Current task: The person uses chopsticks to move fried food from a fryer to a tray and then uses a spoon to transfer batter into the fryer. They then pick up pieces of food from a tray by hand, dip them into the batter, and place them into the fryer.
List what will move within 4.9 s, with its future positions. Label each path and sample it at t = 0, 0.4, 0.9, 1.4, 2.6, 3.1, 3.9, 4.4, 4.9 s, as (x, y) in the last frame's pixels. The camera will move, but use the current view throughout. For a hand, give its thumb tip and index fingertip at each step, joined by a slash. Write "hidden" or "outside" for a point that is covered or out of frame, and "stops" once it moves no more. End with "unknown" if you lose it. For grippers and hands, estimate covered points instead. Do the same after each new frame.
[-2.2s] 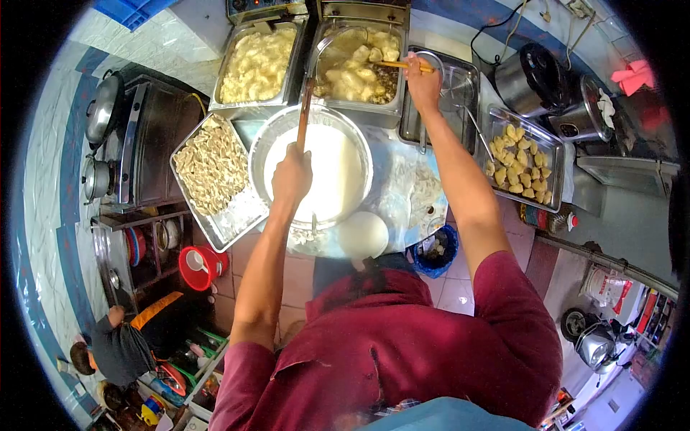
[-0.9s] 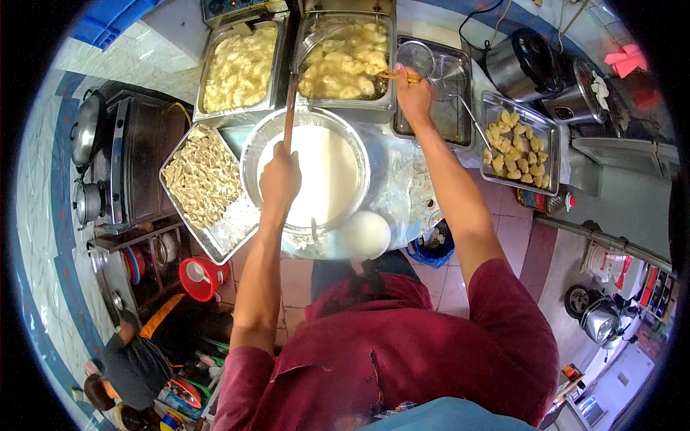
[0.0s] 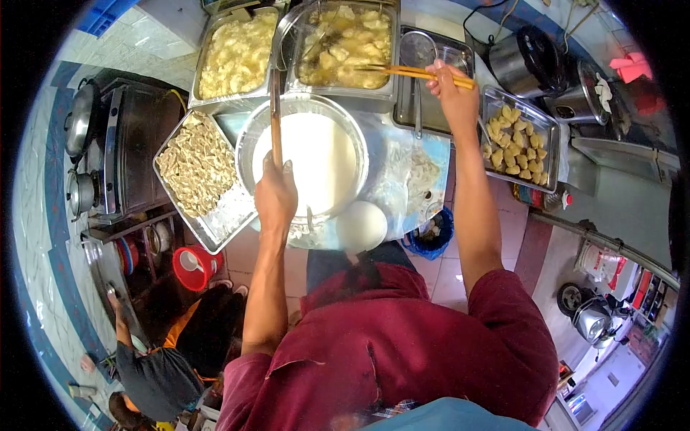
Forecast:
wire skimmer with wooden handle: (276, 73) (299, 85) (302, 91) (295, 90) (282, 88) (281, 90) (290, 91) stops
pair of long wooden chopsticks: (416, 72) (402, 84) (404, 89) (386, 91) (381, 91) (380, 73) (416, 76) (389, 61) (362, 92)
left hand: (286, 168)/(272, 155) (305, 168)/(299, 162) (315, 162)/(316, 164) (301, 159)/(304, 159) (281, 160)/(288, 157) (281, 158)/(288, 156) (286, 154)/(296, 156) stops
right hand: (437, 63)/(428, 69) (416, 76)/(408, 80) (421, 83)/(410, 87) (406, 83)/(399, 86) (400, 90)/(393, 88) (390, 72)/(394, 71) (463, 86)/(444, 85) (417, 50)/(404, 57) (369, 94)/(371, 89)

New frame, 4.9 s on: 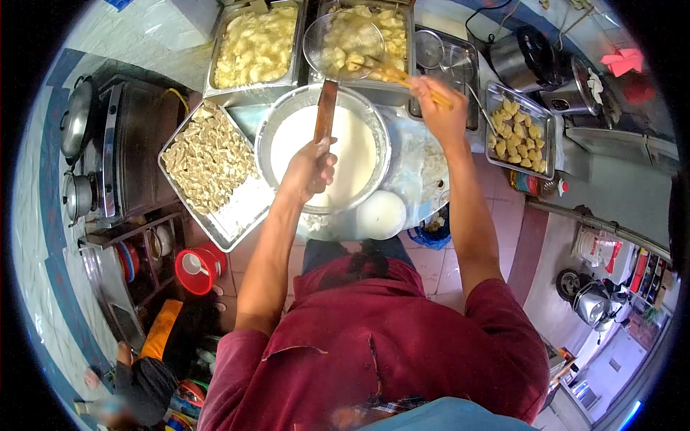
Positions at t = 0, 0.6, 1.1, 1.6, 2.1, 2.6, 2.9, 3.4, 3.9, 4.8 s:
pair of long wooden chopsticks: (408, 81) (415, 69) (408, 71) (403, 82) (457, 119) (388, 205) (381, 196) (430, 189) (431, 161) (420, 69)
batter-coated metal spoon: hidden hidden hidden hidden hidden hidden hidden (371, 170) (377, 113) (343, 55)
battered fried food piece: (355, 60) (354, 57) (346, 55) (335, 57) (341, 58) (342, 58) (342, 60) (339, 59) (337, 58) (342, 65)
right hand: (415, 83)/(415, 79) (438, 59)/(424, 65) (432, 62)/(421, 68) (446, 83)/(423, 86) (487, 100)/(471, 104) (334, 219)/(337, 214) (337, 195)/(337, 197) (393, 188)/(391, 184) (406, 125)/(401, 130) (374, 64)/(373, 61)

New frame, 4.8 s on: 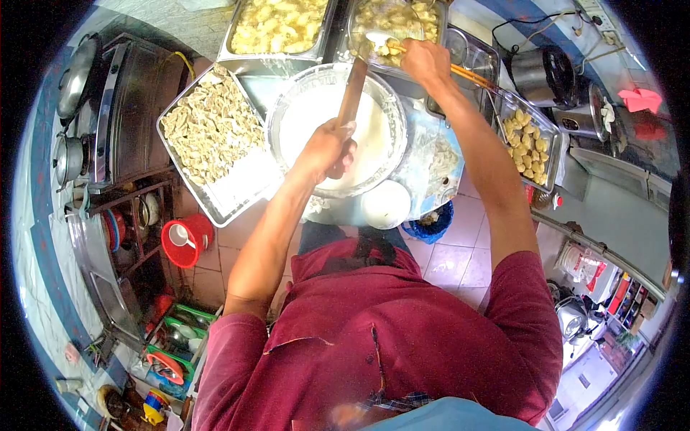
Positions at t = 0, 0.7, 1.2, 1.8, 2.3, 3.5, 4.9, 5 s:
wire skimmer with wooden handle: (360, 61) (362, 62) (363, 62) (365, 57) (364, 37) (377, 46) (360, 45) (359, 45)
pair of long wooden chopsticks: (455, 69) (454, 63) (456, 68) (457, 63) (474, 66) (464, 88) (452, 152) (441, 164)
batter-coated metal spoon: (386, 40) (387, 35) (389, 37) (395, 33) (409, 18) (421, 32) (409, 97) (392, 130)
battered fried food piece: (383, 50) (384, 48) (387, 49) (389, 44) (391, 32) hidden hidden hidden
left hand: (352, 126)/(356, 128) (357, 124)/(358, 130) (357, 125)/(359, 128) (355, 122)/(356, 123) (354, 101)/(352, 106) (367, 109)/(370, 111) (348, 107)/(351, 111) (346, 109)/(348, 112)
right hand: (410, 55)/(408, 51) (410, 51)/(407, 48) (413, 53)/(412, 50) (421, 46)/(414, 39) (438, 41)/(427, 30) (437, 59)/(437, 48) (427, 121)/(425, 121) (408, 146)/(405, 142)

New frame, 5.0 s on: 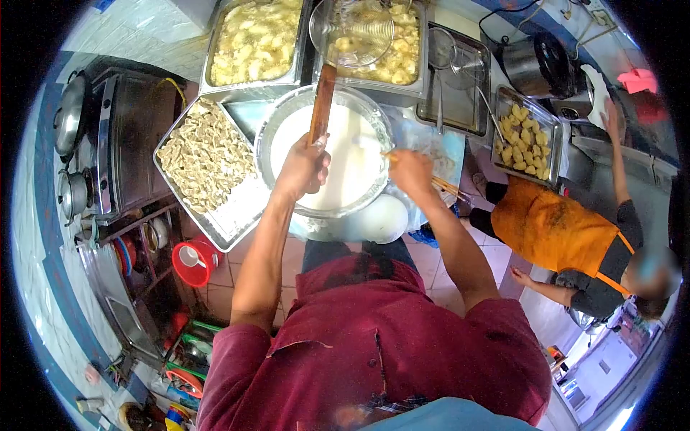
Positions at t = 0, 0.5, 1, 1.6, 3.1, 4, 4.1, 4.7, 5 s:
wire skimmer with wooden handle: (329, 67) (330, 72) (337, 77) stops
pair of long wooden chopsticks: (431, 179) (424, 192) (438, 93) (439, 100) (437, 143) (430, 106) (430, 107) (436, 102) (434, 101)
batter-coated metal spoon: (377, 149) (380, 142) (391, 44) (377, 44) (387, 74) (382, 43) (386, 43) (394, 56) (391, 54)
right hand: (395, 163)/(392, 159) (399, 155)/(401, 161) (408, 66)/(411, 67) (398, 71)/(397, 62) (416, 97)/(408, 100) (402, 59)/(400, 63) (403, 60)/(405, 65) (410, 74)/(413, 79) (407, 73)/(411, 80)

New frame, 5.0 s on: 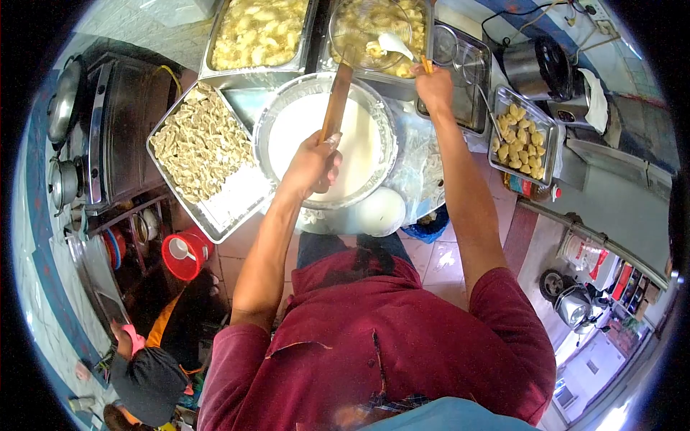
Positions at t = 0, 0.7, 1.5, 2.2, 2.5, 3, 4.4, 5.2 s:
wire skimmer with wooden handle: (345, 67) (345, 67) (353, 67) (352, 69) (350, 69) (347, 65) (334, 36) (341, 41)
pair of long wooden chopsticks: (440, 95) (440, 100) (445, 107) (445, 100) (446, 101) (452, 107) (512, 137) (439, 35)
batter-coated metal spoon: (400, 46) (390, 47) (403, 48) (400, 44) (402, 41) (412, 40) (338, 220) hidden
left hand: (337, 136)/(340, 138) (337, 136)/(339, 137) (338, 130)/(343, 136) (338, 138)/(344, 139) (336, 138)/(342, 139) (331, 141)/(334, 141) (315, 100)/(302, 85) (327, 130)/(310, 113)
right hand: (415, 66)/(418, 74) (412, 70)/(411, 66) (418, 73)/(417, 71) (414, 72)/(412, 63) (417, 72)/(413, 63) (424, 75)/(421, 65) (540, 127)/(528, 131) (448, 25)/(443, 29)

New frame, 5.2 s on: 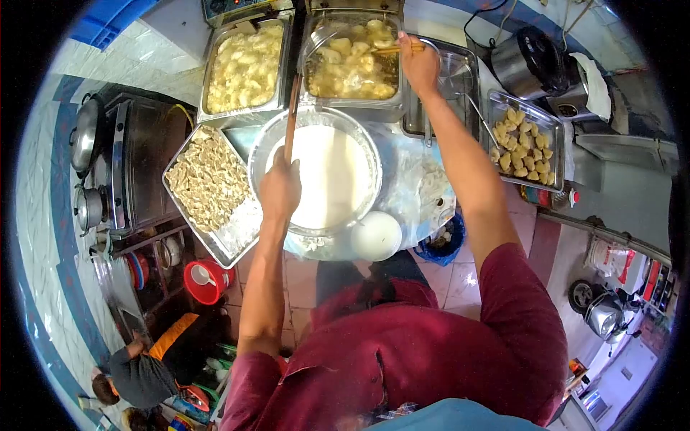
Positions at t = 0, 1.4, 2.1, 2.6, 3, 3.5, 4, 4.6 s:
wire skimmer with wooden handle: (298, 78) (296, 64) (292, 68) (320, 71) (299, 66) (312, 74) (309, 69) (315, 54)
pair of long wooden chopsticks: (397, 50) (406, 68) (420, 82) (412, 82) (412, 76) (422, 52) (421, 69) (406, 42)
left hand: (296, 162)/(282, 148) (292, 144)/(277, 133) (289, 147)/(276, 134) (317, 153)/(305, 140) (299, 140)/(286, 128) (313, 159)/(302, 147) (307, 155)/(294, 142) (302, 119)/(294, 106)
right hand: (401, 36)/(401, 42) (422, 58)/(413, 68) (434, 66)/(428, 76) (416, 66)/(418, 79) (429, 66)/(418, 74) (434, 45)/(430, 51) (427, 56)/(423, 63) (413, 32)/(411, 36)

